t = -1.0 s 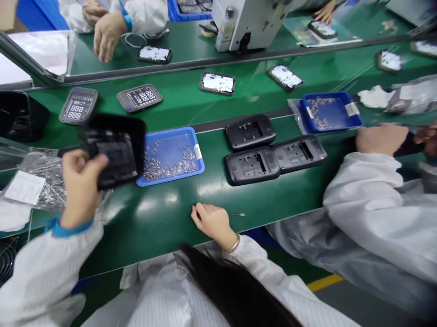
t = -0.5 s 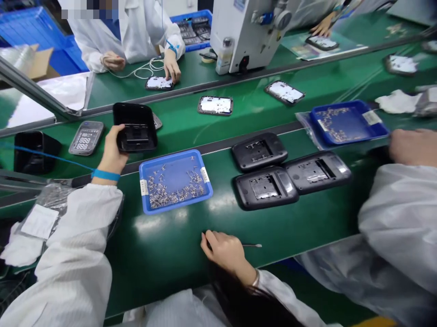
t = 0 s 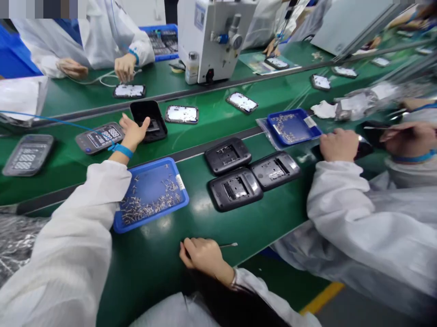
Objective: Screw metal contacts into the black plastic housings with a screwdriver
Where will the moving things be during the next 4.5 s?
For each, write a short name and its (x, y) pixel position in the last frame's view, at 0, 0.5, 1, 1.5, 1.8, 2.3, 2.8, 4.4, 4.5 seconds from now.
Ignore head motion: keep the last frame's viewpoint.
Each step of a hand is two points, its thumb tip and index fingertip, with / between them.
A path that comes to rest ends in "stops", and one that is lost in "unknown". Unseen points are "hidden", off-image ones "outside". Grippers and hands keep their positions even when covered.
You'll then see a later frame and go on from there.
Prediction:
black plastic housing: (149, 122) (141, 137) stops
black plastic housing: (235, 189) (235, 189) (235, 189) (237, 186) (185, 266) (178, 268) (177, 268) (181, 262) (180, 262)
black-handled screwdriver: (205, 245) (207, 251) (206, 249) hidden hidden hidden hidden hidden (191, 272)
left hand: (151, 121)/(139, 118) (144, 183)/(143, 178) (144, 179)/(144, 181) (168, 236)/(163, 234) (178, 276)/(180, 275) (173, 265)/(172, 264) (170, 260)/(172, 257) (178, 256)/(179, 226) (178, 256)/(179, 227)
right hand: (188, 245)/(191, 254) (186, 249)/(193, 255) (185, 248)/(192, 253) (231, 206)/(229, 196) outside/(168, 291) outside/(160, 292) outside/(160, 292) unknown

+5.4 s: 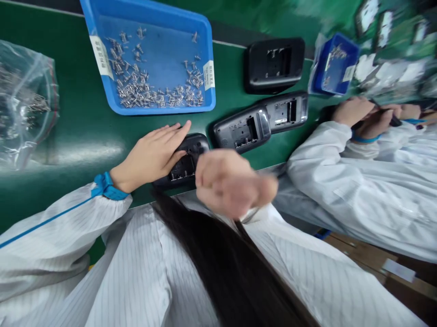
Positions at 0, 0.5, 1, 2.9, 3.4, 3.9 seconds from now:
black plastic housing: (182, 161) (177, 158) (174, 156) outside stops
black-handled screwdriver: (235, 180) (234, 189) (248, 211) (194, 188) (191, 187) (189, 186)
left hand: (186, 152)/(190, 126) (188, 155)/(192, 130) (197, 189)/(197, 140) (186, 86)/(184, 86) (154, 154)/(137, 146) (168, 164)/(167, 156)

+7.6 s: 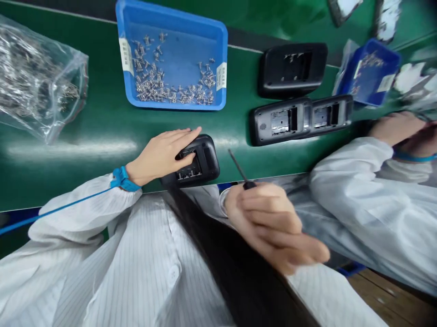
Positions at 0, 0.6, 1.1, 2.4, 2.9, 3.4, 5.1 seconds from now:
black plastic housing: (191, 163) (183, 182) outside hidden hidden hidden hidden
black plastic housing: (280, 121) (280, 121) (280, 121) (216, 142) (186, 148) (186, 150) (195, 152)
black-handled screwdriver: (249, 185) (218, 159) (229, 159) hidden hidden hidden hidden
left hand: (192, 153)/(199, 129) (147, 191)/(167, 170) outside (203, 162)/(186, 156) (185, 148)/(185, 147) (188, 134)/(189, 135) (194, 140)/(205, 118)
right hand: (293, 245)/(249, 217) (213, 147)/(214, 158) (213, 143)/(213, 157) (210, 163)/(210, 146) (176, 182)/(170, 159) (177, 183)/(170, 163) unknown

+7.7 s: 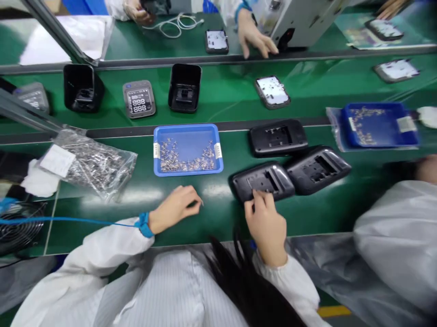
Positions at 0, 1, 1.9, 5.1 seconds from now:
black plastic housing: (262, 183) (192, 196) (197, 194) (202, 201)
black-handled screwdriver: (222, 221) (207, 227) hidden hidden
left hand: (198, 201)/(198, 203) (191, 207)/(190, 208) (200, 185)/(202, 185) (203, 191)/(211, 176)
right hand: (250, 198)/(250, 189) (198, 215)/(195, 201) (194, 217)/(187, 210) unknown

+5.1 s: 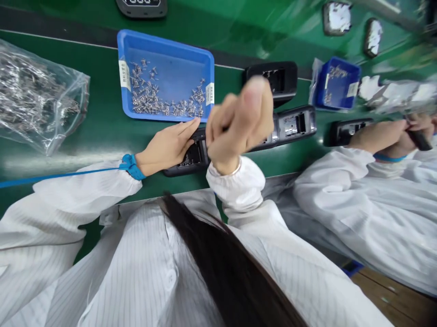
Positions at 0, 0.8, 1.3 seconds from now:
black plastic housing: (188, 155) (193, 154) (181, 182)
left hand: (192, 141)/(201, 124) (192, 145)/(199, 119) (164, 190)/(166, 183)

